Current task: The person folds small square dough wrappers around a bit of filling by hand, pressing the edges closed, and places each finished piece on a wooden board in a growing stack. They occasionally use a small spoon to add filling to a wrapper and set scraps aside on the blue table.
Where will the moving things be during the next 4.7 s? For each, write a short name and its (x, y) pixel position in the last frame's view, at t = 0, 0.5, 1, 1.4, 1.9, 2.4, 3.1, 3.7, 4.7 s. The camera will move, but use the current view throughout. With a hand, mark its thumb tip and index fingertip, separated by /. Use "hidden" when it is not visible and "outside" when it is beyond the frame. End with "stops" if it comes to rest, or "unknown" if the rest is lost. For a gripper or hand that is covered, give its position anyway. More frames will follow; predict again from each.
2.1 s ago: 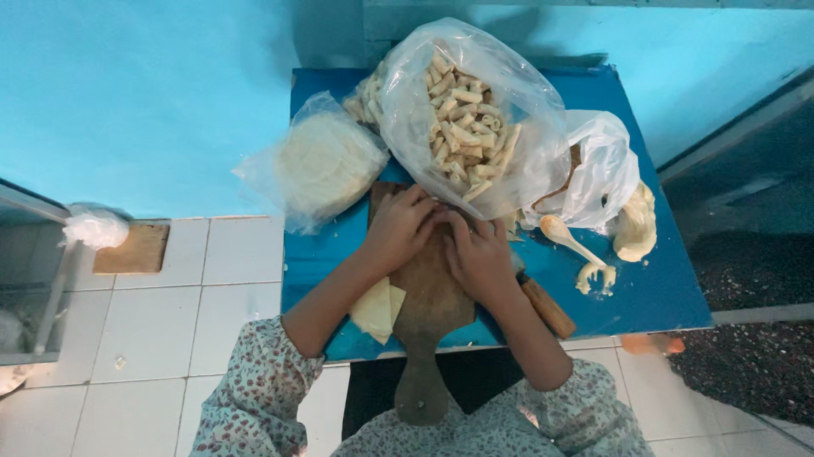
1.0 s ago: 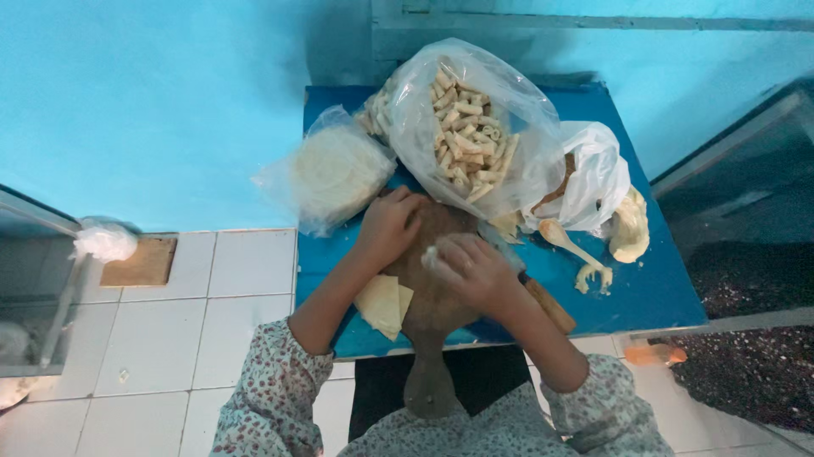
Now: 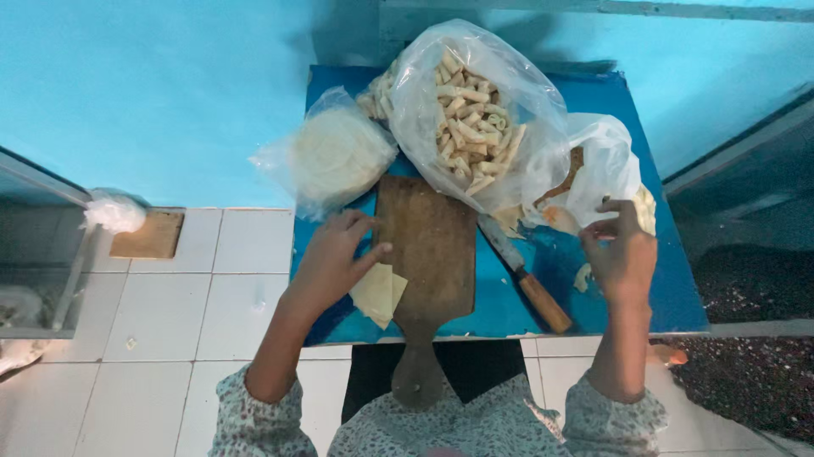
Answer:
small plastic spoon: (570, 225) (571, 192) stops
thick stack of dough wrappers: (379, 294) (375, 294) (409, 282) (392, 280) (371, 256) stops
thin stack of dough wrappers: hidden hidden hidden (441, 278) (440, 276) (436, 282) (435, 278) (428, 296) (372, 274)
single dough wrapper: hidden hidden hidden hidden hidden hidden hidden (456, 279) (416, 226)
left hand: (385, 252)/(371, 230) (376, 291)/(360, 276) (390, 273)/(405, 273) (394, 268)/(383, 254) (431, 298)/(446, 284) (433, 300)/(438, 291) (426, 303)/(434, 296) (413, 295)/(423, 288) (352, 281)/(364, 268)
right hand: (586, 231)/(605, 209) (507, 258)/(521, 243) (420, 301)/(450, 265) (455, 283)/(475, 250) (447, 301)/(467, 279) (453, 297)/(475, 265) (435, 304)/(456, 283) (482, 280)/(492, 258) (441, 230)/(434, 206)

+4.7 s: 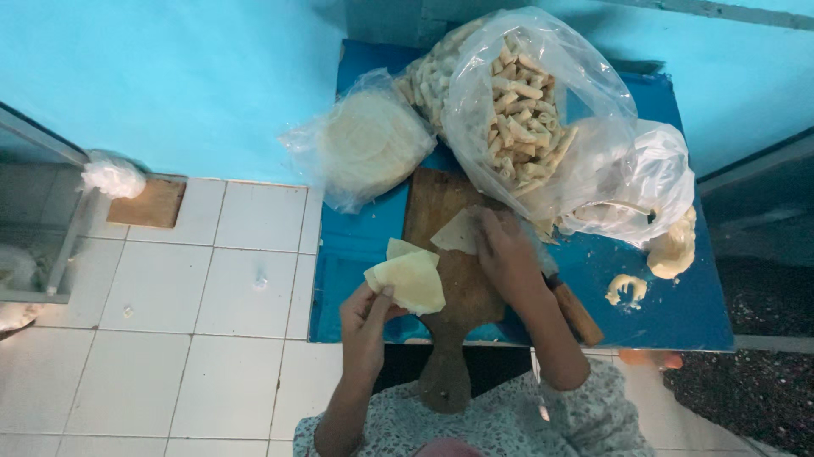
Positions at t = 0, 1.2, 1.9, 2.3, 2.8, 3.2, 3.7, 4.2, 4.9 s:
thin stack of dough wrappers: (408, 281) (444, 285) (395, 277) (396, 276) (438, 293) (411, 285) (424, 293) (460, 317) (484, 350)
single dough wrapper: hidden hidden hidden hidden (456, 276) (515, 264) (455, 261) stops
left hand: (389, 287)/(400, 273) (433, 301)/(442, 301) (366, 282)/(386, 274) (371, 289)/(389, 278) (426, 300)/(443, 292) (375, 289)/(400, 280) (401, 295)/(417, 287) (442, 312)/(438, 304) (449, 346)/(443, 340)
right hand: (481, 238)/(477, 212) (449, 305)/(472, 292) (479, 263)/(475, 252) (481, 266)/(491, 246) (468, 298)/(493, 277) (535, 270)/(558, 260) (464, 292)/(479, 258) (485, 312)/(518, 281) (513, 333)/(558, 314)

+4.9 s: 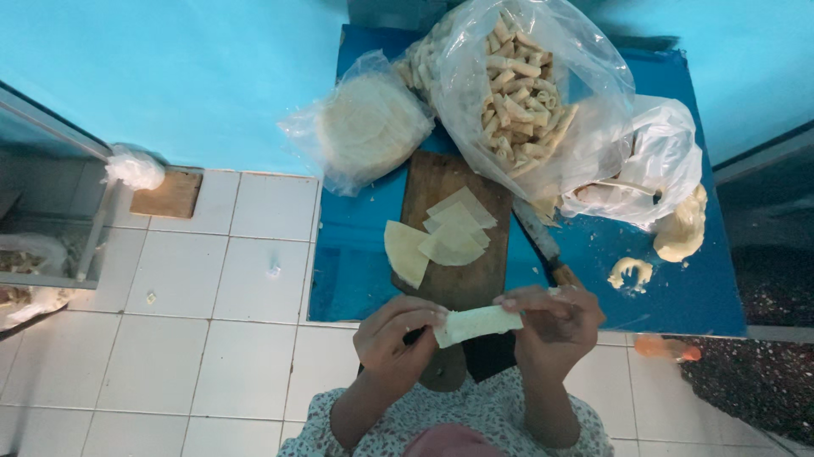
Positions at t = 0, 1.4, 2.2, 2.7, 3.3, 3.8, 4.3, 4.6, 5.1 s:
thick stack of dough wrappers: (406, 250) (406, 250) (406, 250) (406, 250) (376, 253) (367, 251) stops
thin stack of dough wrappers: (477, 324) (424, 302) (461, 283) (454, 266) stops
single dough wrapper: hidden (480, 307) hidden hidden (515, 287) (488, 304) (473, 308) (454, 281) (448, 287)
left hand: (444, 322)/(437, 315) (377, 285)/(376, 276) (442, 281)/(434, 268) (434, 265)/(425, 244) (366, 244)/(355, 226) (473, 301)/(465, 291) (459, 308)/(457, 290) (440, 280)/(437, 259) (398, 269)/(385, 245)
right hand: (509, 310)/(553, 290) (518, 314)/(542, 298) (481, 288)/(499, 255) (473, 271)/(487, 238) (527, 273)/(537, 242) (506, 308)/(526, 279) (481, 314)/(492, 277) (467, 275)/(480, 252) (481, 279)/(493, 258)

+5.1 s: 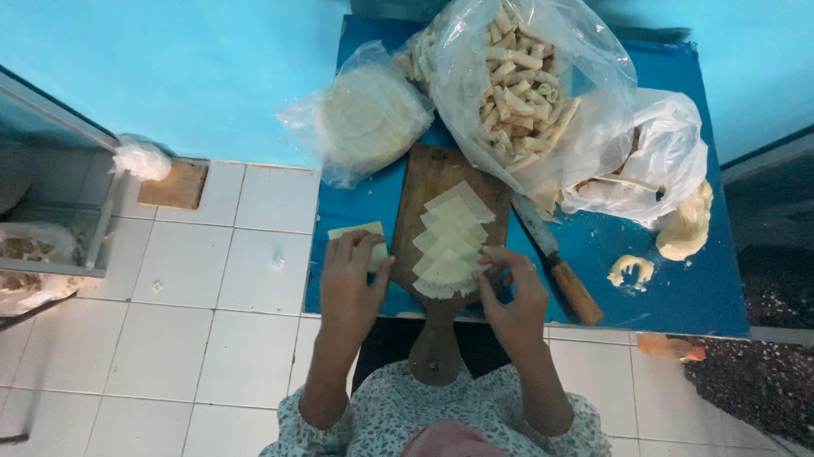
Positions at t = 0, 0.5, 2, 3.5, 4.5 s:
thick stack of dough wrappers: (361, 241) (364, 243) (423, 198) (412, 205) (412, 205)
single dough wrapper: hidden hidden (442, 219) (452, 288) (451, 295)
left hand: (393, 263)/(380, 239) (365, 262)/(363, 250) (424, 211)/(423, 206) (440, 294)/(440, 267) (442, 282)/(434, 275)
right hand: (477, 274)/(489, 253) (478, 277)/(488, 261) (458, 235)/(449, 215) (467, 296)/(477, 258) (465, 293)/(478, 258)

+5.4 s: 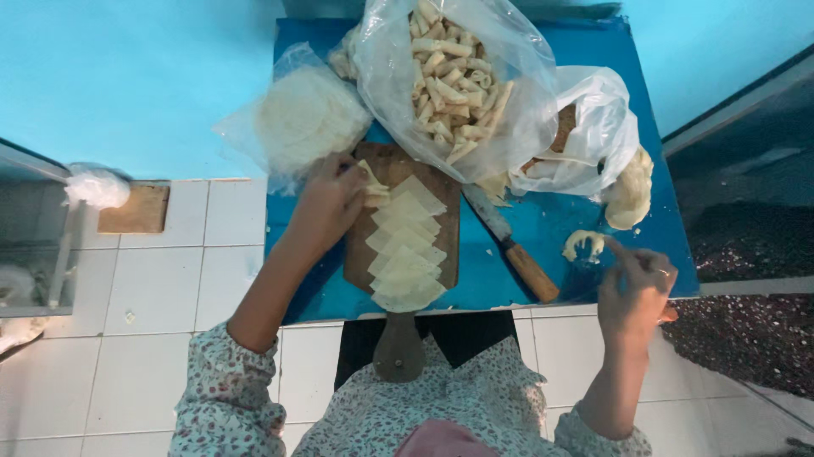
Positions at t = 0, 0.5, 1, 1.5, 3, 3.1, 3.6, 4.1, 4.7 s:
left hand: (363, 198)/(364, 175) (361, 214)/(352, 190) (387, 304)/(381, 278) (404, 313)/(396, 280) (410, 304)/(396, 261) (411, 301)/(396, 260) (410, 298)/(395, 260) (412, 279)/(395, 241) (409, 276)/(395, 243)
right hand: (614, 269)/(608, 242) (602, 274)/(588, 251) (520, 275)/(506, 254) (444, 273)/(405, 258) (434, 264)/(402, 244) (439, 268)/(407, 242) (442, 262)/(409, 244) (443, 239)/(403, 224) (445, 241)/(414, 216)

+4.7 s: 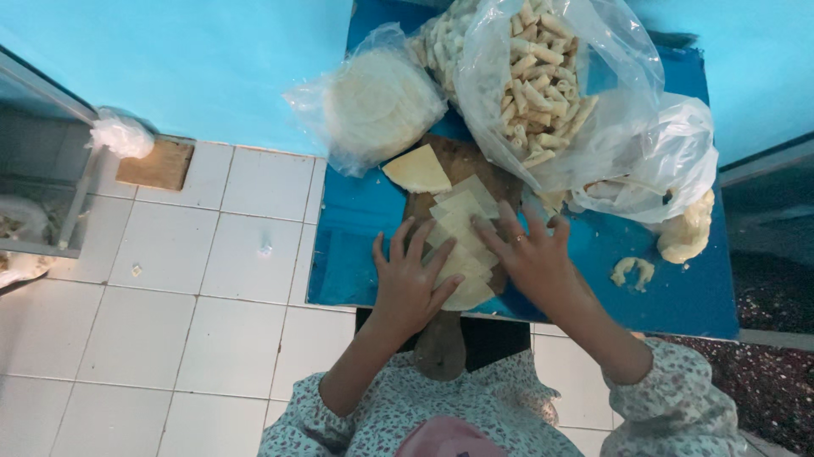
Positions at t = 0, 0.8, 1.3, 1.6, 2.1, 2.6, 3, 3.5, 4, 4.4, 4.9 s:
small plastic spoon: (631, 183) (631, 183) (631, 183) (631, 183) (631, 183) (617, 178) (615, 180) (635, 189) (492, 284) (477, 295) (647, 211)
left hand: (461, 276)/(449, 242) (462, 255)/(448, 221) (462, 254)/(448, 222) (461, 254)/(448, 222) (458, 254)/(446, 219) (452, 253)/(443, 221) (429, 274)/(420, 251) (432, 292)/(411, 278) (434, 296)/(424, 282) (437, 292)/(427, 278) (440, 295)/(439, 281)
right hand: (497, 246)/(473, 217) (497, 229)/(479, 189) (499, 209)/(478, 174) (497, 234)/(478, 188) (533, 236)/(525, 202) (627, 183)/(645, 165) (635, 180)/(648, 160) (677, 200)/(715, 184) (523, 288)/(548, 267) (510, 309)/(530, 303) (683, 230)/(727, 226)

